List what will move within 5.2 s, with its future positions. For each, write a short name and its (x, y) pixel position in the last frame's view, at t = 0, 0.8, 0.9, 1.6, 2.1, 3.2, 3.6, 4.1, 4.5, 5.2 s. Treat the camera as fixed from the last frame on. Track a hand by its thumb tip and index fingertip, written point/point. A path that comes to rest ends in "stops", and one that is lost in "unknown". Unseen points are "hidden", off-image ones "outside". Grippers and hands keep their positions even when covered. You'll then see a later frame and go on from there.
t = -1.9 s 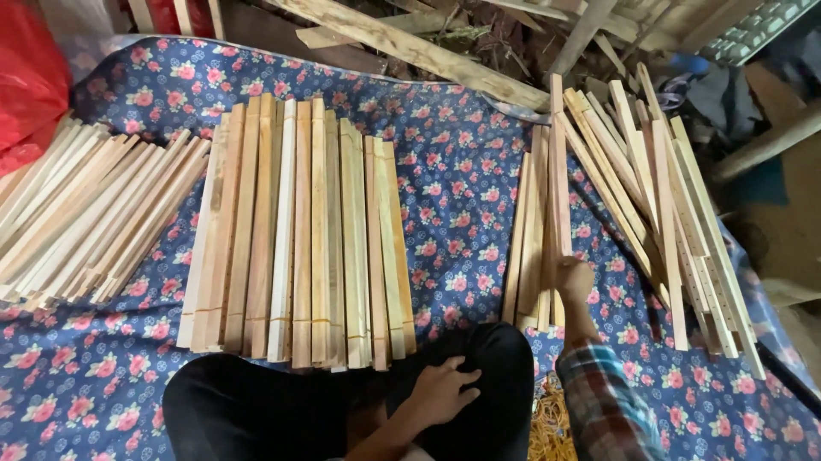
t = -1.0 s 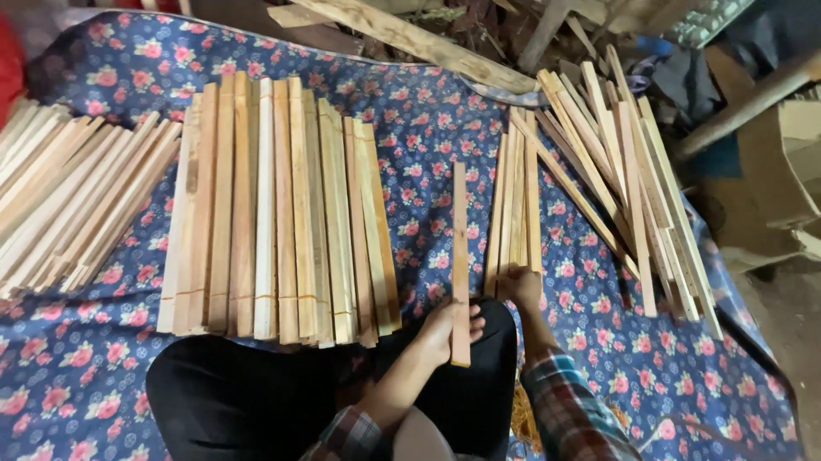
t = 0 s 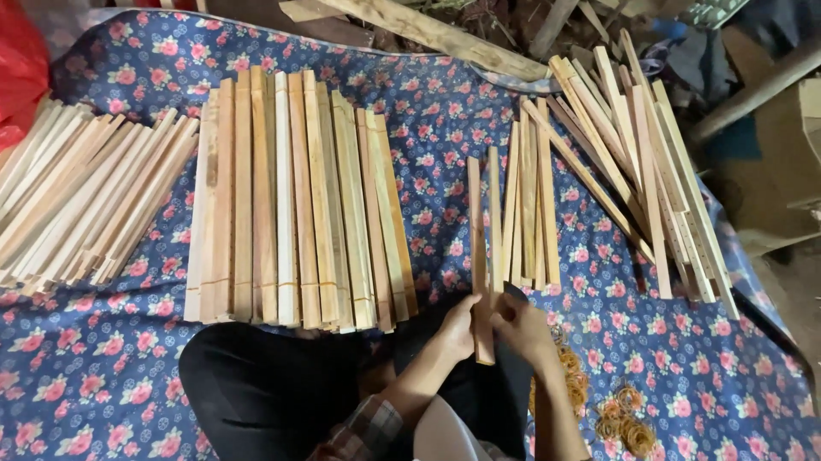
pair of wooden slats: (485, 259) (466, 264) (470, 263) (406, 325) (384, 349) (360, 373) (358, 386) (358, 382) (356, 386) (349, 390)
left hand: (478, 294)/(476, 301) (469, 316)/(468, 308) (454, 322)/(453, 307) (362, 365)/(332, 365) (460, 329)/(452, 306) (484, 333)/(468, 343) (475, 344)/(462, 345) (472, 337)/(460, 336) (473, 335)/(457, 343) (470, 333)/(453, 353)
right hand: (493, 319)/(499, 309) (466, 335)/(472, 333) (501, 270)/(513, 261) (552, 247)/(572, 237) (530, 277)/(552, 272) (541, 335)/(546, 334) (559, 329)/(564, 331) (539, 313)/(539, 309) (545, 302)/(555, 298) (495, 321)/(497, 299)

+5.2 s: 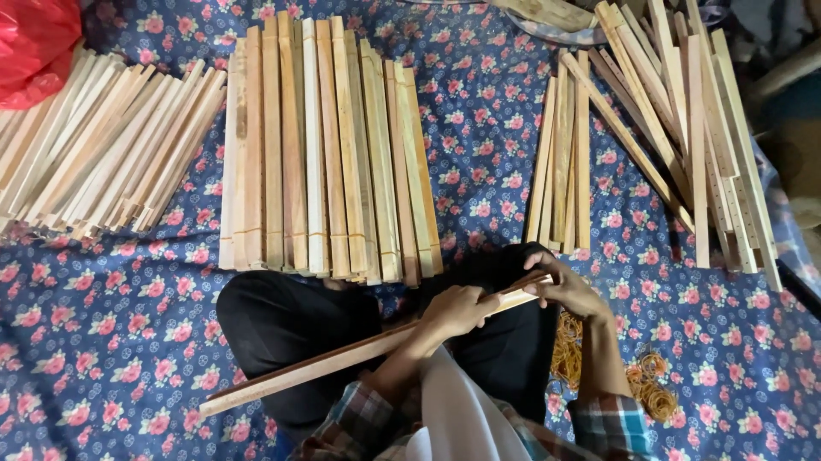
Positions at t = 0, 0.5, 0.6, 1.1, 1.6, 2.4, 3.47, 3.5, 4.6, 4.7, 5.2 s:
pair of wooden slats: (378, 344) (377, 330) (386, 327) (375, 335) (345, 271) (454, 175) (523, 165) (524, 164) (427, 342) (425, 340) (418, 345)
left hand: (503, 295)/(483, 315) (484, 260)/(466, 277) (492, 259)/(472, 275) (500, 295)/(479, 301) (482, 334)/(448, 337) (478, 203)/(471, 208) (521, 236)/(502, 232) (519, 238)/(501, 235) (488, 326)/(466, 311) (503, 318)/(484, 297) (508, 310)/(495, 295)
right hand: (527, 287)/(529, 265) (534, 289)/(518, 329) (561, 283)/(551, 307) (577, 269)/(560, 253) (507, 353)/(499, 346) (476, 324)/(466, 317) (454, 321)/(453, 336) (463, 314)/(461, 318) (566, 253)/(584, 246) (564, 256)/(579, 249) (570, 255)/(578, 251)

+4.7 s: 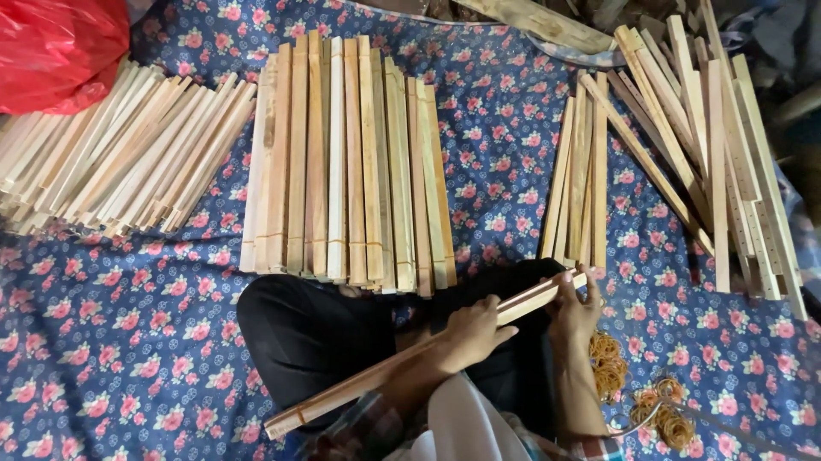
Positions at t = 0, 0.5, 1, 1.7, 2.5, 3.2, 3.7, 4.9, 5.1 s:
pair of wooden slats: (431, 351) (424, 356) (418, 369) (408, 370) (410, 375) (387, 354) (401, 354) (369, 234) (427, 193)
left hand: (509, 331)/(490, 310) (514, 323)/(502, 308) (537, 312)/(526, 314) (523, 311)/(515, 317) (530, 318)/(518, 314) (486, 276)/(480, 274) (498, 284)/(493, 279) (485, 348)/(466, 339) (495, 328)/(481, 314)
right hand: (572, 271)/(587, 265) (577, 271)/(586, 268) (571, 286)/(577, 285) (605, 330)/(606, 330) (578, 291)/(580, 269) (537, 316)/(530, 338) (544, 284)/(547, 262) (501, 361)/(488, 354) (472, 355)/(476, 351)

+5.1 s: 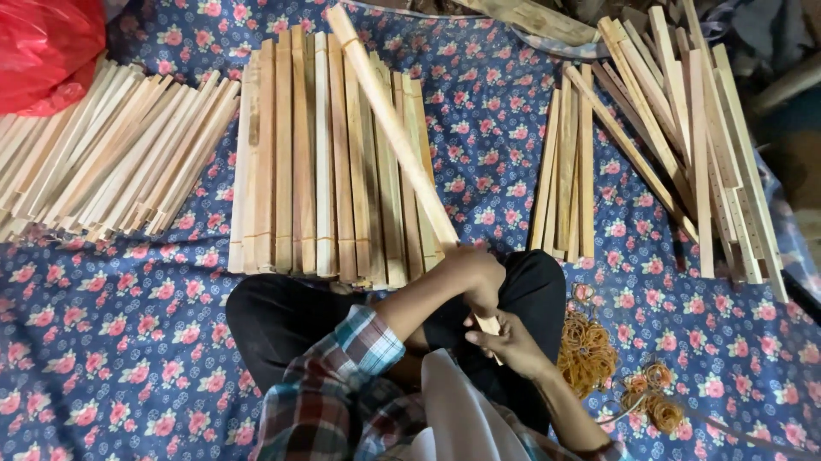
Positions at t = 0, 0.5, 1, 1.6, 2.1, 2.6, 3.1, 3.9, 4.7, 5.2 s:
pair of wooden slats: (416, 179) (498, 154) (497, 149) (510, 164) (472, 160) (417, 167) (407, 176) (408, 167) stops
pair of wooden slats: (632, 152) (632, 152) (632, 152) (632, 152) (632, 152) (632, 152) (632, 152) (632, 152) (590, 137) (585, 152)
left hand: (488, 313)/(474, 299) (521, 174)/(516, 172) (520, 157)/(514, 163) (523, 206)/(517, 209) (497, 230)/(472, 219) (423, 208)/(410, 183) (417, 230)/(414, 197) (535, 297)/(528, 264) (537, 297)/(527, 266) (538, 292)/(531, 261)
right hand: (466, 341)/(470, 336) (504, 266)/(487, 264) (500, 266)/(481, 272) (469, 292)/(469, 314) (463, 288)/(483, 263) (414, 254)/(427, 238) (416, 260)/(410, 250) (639, 205)/(645, 196) (577, 206)/(588, 205) (563, 229)/(571, 222)

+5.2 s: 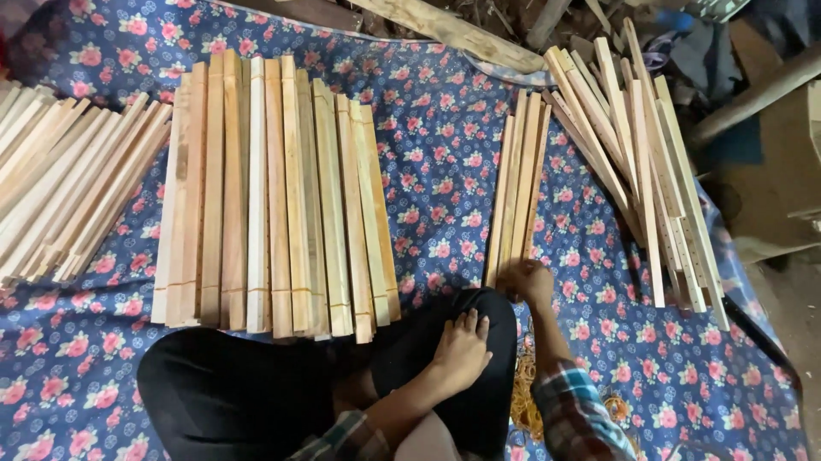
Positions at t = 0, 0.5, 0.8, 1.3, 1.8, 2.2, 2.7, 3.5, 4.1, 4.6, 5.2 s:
pair of wooden slats: (535, 199) (530, 191) (537, 206) (499, 281) (457, 295) (452, 291) (418, 332) (390, 361) (322, 402) (311, 415) (308, 427)
left hand: (488, 351)/(481, 317) (484, 352)/(479, 318) (483, 321)/(479, 311) (489, 315)/(497, 310) (466, 311)/(464, 312) (447, 325)/(448, 311) (357, 364)/(348, 352) (312, 390)/(321, 365) (469, 349)/(444, 350) (459, 353)/(440, 372) (455, 360)/(436, 375)
right hand: (516, 273)/(524, 264) (504, 264)/(512, 273) (527, 268)/(530, 277) (498, 372)/(497, 371) (447, 372)/(459, 337) (476, 315)/(483, 308) (564, 270)/(592, 260) (546, 306)/(571, 298) (483, 337)/(517, 327) (549, 321)/(556, 323) (526, 350)/(526, 343)

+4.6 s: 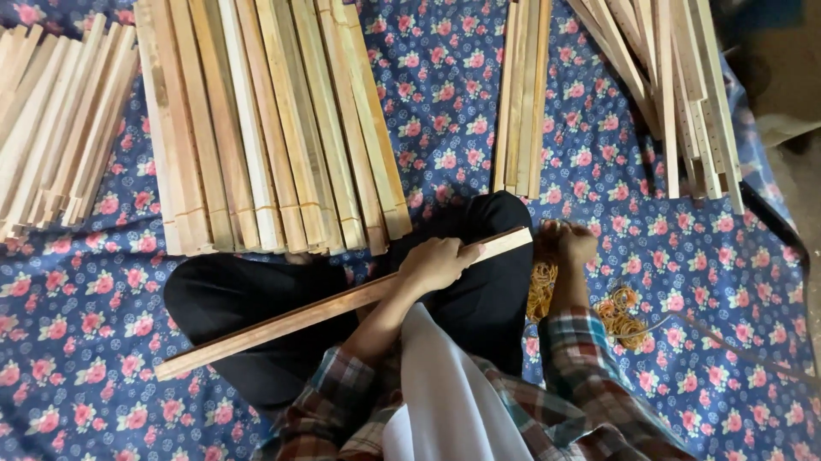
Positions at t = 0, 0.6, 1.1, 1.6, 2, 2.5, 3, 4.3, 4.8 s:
pair of wooden slats: (346, 302) (345, 311) (344, 312) (333, 309) (349, 306) (296, 306) (235, 189) (449, 148) (463, 138)
left hand: (479, 245)/(460, 268) (476, 250)/(457, 269) (474, 254)/(455, 267) (457, 232)/(439, 244) (458, 227)/(440, 241) (454, 258)/(431, 261) (440, 269)/(426, 271) (470, 135)/(463, 139) (474, 177)/(464, 179)
right hand: (560, 223)/(568, 225) (540, 247)/(540, 241) (550, 226)/(560, 211) (495, 257)/(487, 270) (545, 253)/(547, 246) (504, 234)/(496, 217) (474, 299)/(467, 281) (449, 276)/(436, 284) (443, 268)/(434, 247)

